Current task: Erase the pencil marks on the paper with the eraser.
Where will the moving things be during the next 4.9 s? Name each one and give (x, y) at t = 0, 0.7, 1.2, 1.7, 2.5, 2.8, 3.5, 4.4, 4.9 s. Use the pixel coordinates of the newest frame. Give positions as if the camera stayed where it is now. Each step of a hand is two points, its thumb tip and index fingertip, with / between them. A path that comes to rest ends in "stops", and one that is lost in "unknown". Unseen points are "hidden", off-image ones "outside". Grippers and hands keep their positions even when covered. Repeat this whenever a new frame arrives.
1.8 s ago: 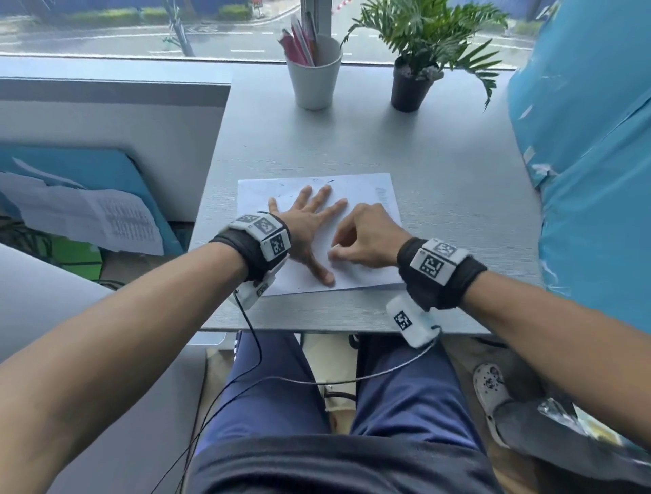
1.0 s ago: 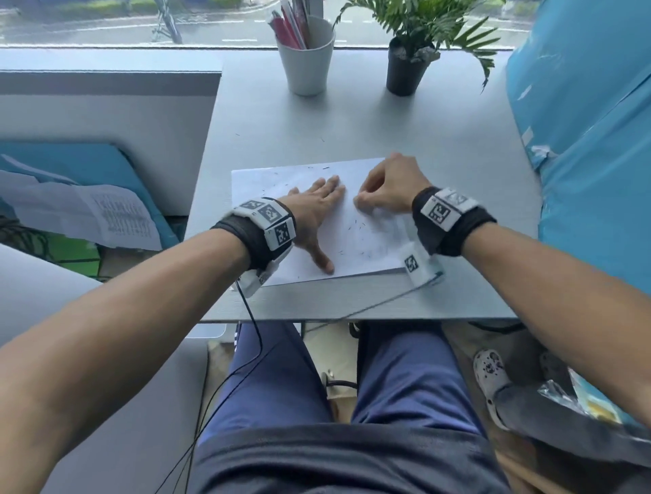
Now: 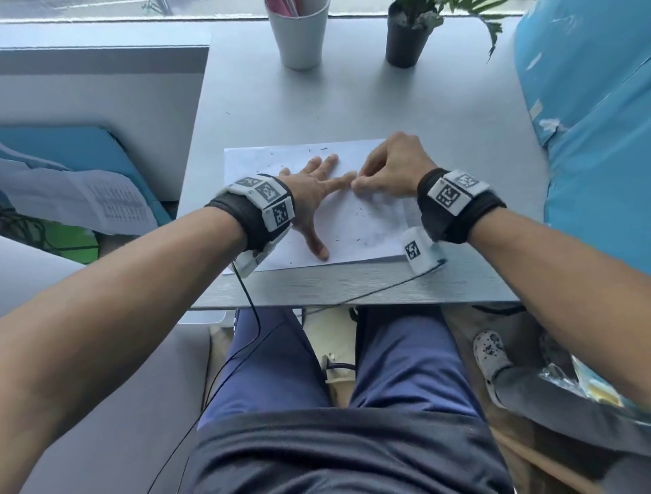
white sheet of paper: (312, 203) (312, 203) (312, 203) (312, 203) (312, 203) (312, 203) (308, 208) (297, 206) (293, 205)
small white eraser: (355, 181) (355, 186) (342, 222) (358, 194) (373, 188) (373, 187) (343, 188) (372, 177) (356, 184)
left hand: (324, 261)/(352, 172) (325, 262)/(353, 172) (322, 263)/(352, 171) (321, 264)/(353, 173) (327, 246)/(331, 183) (367, 288)/(390, 243) (346, 242)/(337, 163) (342, 220)/(338, 170) (346, 266)/(343, 175)
right hand: (354, 185)/(358, 182) (354, 189)/(359, 187) (344, 226)/(348, 225) (357, 199)/(360, 196) (372, 194)/(375, 191) (371, 195)/(374, 190) (341, 191)/(342, 190) (368, 183)/(372, 180) (353, 188)/(354, 186)

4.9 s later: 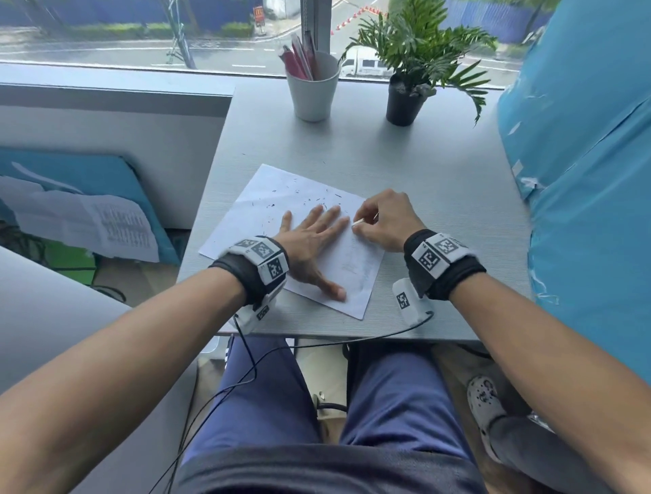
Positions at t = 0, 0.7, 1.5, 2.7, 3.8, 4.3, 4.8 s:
small white eraser: (357, 223) (355, 222) (355, 232) (345, 266) (360, 230) (355, 251) (355, 256)
left hand: (345, 298)/(346, 214) (344, 303)/(346, 215) (342, 306)/(349, 217) (339, 310)/(352, 218) stops
right hand: (354, 227)/(355, 224) (353, 227)/(356, 223) (355, 237)/(357, 235) (347, 273)/(351, 270) (361, 237)/(362, 237) (358, 258)/(359, 257) (357, 260)/(357, 258)

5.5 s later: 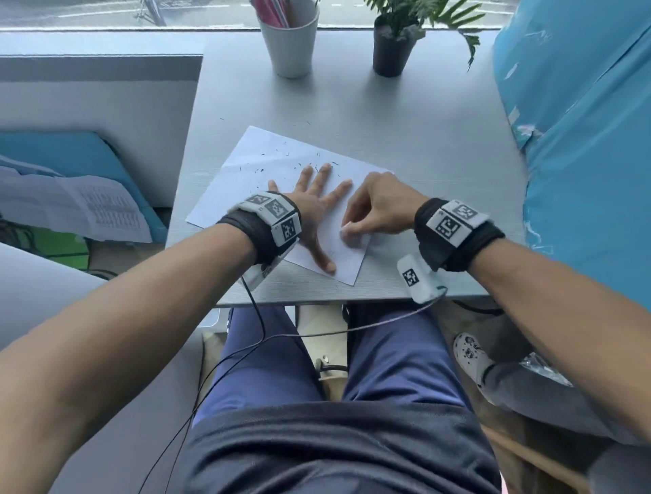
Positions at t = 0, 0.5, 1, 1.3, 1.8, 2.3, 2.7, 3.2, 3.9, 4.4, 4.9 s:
small white eraser: (346, 227) (354, 199) (341, 230) (367, 169) (372, 178) (374, 174) (372, 175) (365, 178) (362, 185) (343, 228) (367, 192)
left hand: (332, 278)/(345, 180) (334, 278)/(346, 181) (333, 280)/(346, 180) (332, 277)/(347, 182) (366, 293)/(387, 246) (352, 258)/(365, 212) (339, 213)/(328, 159) (350, 249)/(359, 165) (337, 261)/(360, 172) stops
right hand: (348, 235)/(349, 230) (353, 205)/(354, 201) (343, 234)/(345, 230) (364, 177)/(367, 173) (371, 185)/(371, 182) (369, 184)/(371, 181) (370, 184)/(370, 182) (363, 185)/(366, 181) (361, 190)/(362, 188) (346, 235)/(346, 232) (366, 199)/(366, 196)

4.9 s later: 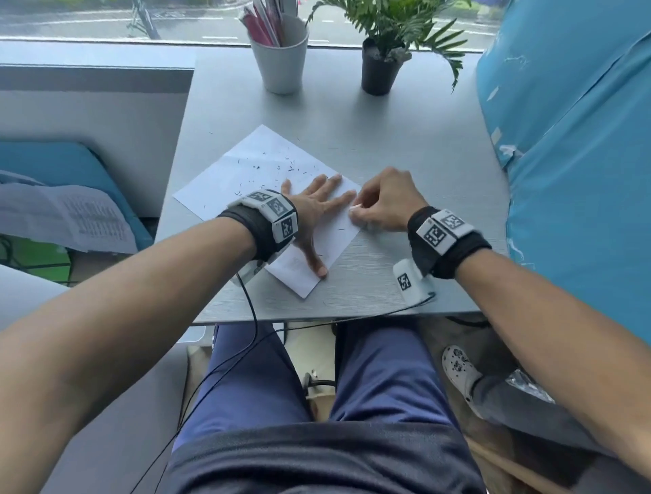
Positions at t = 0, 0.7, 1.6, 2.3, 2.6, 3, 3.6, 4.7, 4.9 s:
small white eraser: (355, 208) (349, 220) (341, 229) (338, 229) (351, 197) (315, 243) (317, 249) (317, 234) (306, 252)
left hand: (322, 279)/(349, 190) (322, 281)/(350, 190) (323, 281)/(351, 189) (322, 282)/(351, 189) (322, 274)/(340, 195) (318, 282)/(330, 194) stops
right hand: (354, 214)/(354, 211) (348, 226)/(347, 222) (342, 231)/(344, 230) (336, 236)/(337, 232) (349, 202)/(352, 200) (319, 249)/(321, 248) (319, 253)/(321, 252) (320, 237)/(320, 235) (309, 254)/(309, 255)

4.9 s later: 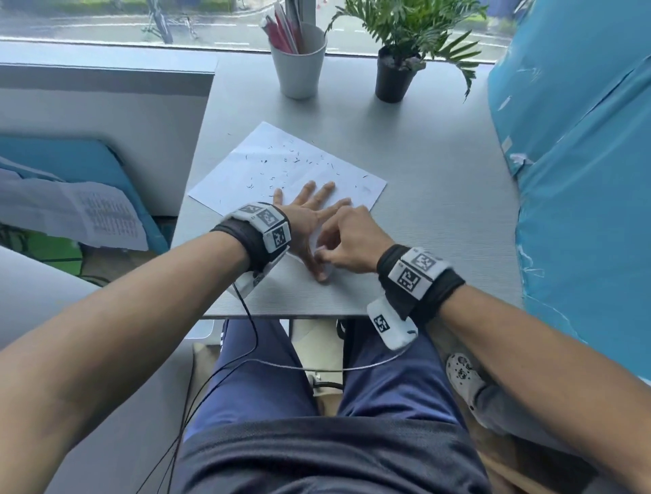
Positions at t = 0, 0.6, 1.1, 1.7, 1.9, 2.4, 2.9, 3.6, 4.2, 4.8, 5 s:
white sheet of paper: (288, 198) (290, 188) (301, 182) (294, 186) stops
small white eraser: (319, 251) (362, 219) (353, 214) (352, 207) (322, 213) (344, 224) (337, 228) (351, 215) (346, 228) (366, 213) (364, 216)
left hand: (326, 286)/(347, 199) (345, 242)/(333, 212) (318, 237)/(339, 206) (328, 251)/(344, 199) (328, 250)/(336, 184) (326, 252)/(355, 195) (327, 254)/(353, 195) (331, 252)/(356, 191) (328, 254)/(360, 198) stops
right hand: (323, 253)/(323, 253) (360, 224)/(362, 221) (349, 219)/(349, 214) (347, 210)/(352, 206) (318, 216)/(325, 214) (342, 227)/(345, 224) (340, 228)/(342, 229) (352, 219)/(353, 218) (347, 228)/(350, 225) (359, 219)/(363, 216) (360, 222)/(364, 218)

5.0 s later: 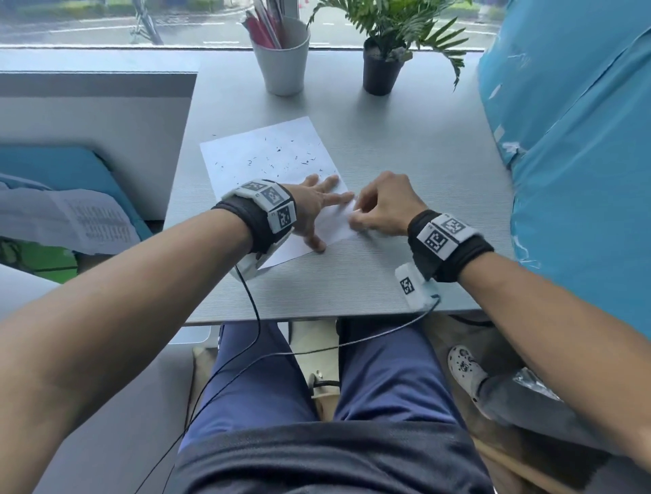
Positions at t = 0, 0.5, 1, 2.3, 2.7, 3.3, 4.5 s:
white sheet of paper: (279, 190) (279, 190) (279, 190) (261, 231) (264, 227) stops
small white eraser: (354, 214) (341, 212) (351, 209) (339, 194) (340, 195) (330, 206) (333, 214)
left hand: (319, 253)/(350, 194) (323, 254)/(347, 192) (327, 254)/(348, 190) (307, 236)/(321, 192) (320, 249)/(342, 182) (316, 254)/(342, 178) (316, 254)/(346, 178)
right hand: (351, 220)/(354, 215) (341, 221)/(344, 219) (352, 210)/(355, 211) (338, 197)/(335, 194) (335, 197)/(340, 197) (331, 209)/(334, 211) (336, 218)/(338, 216)

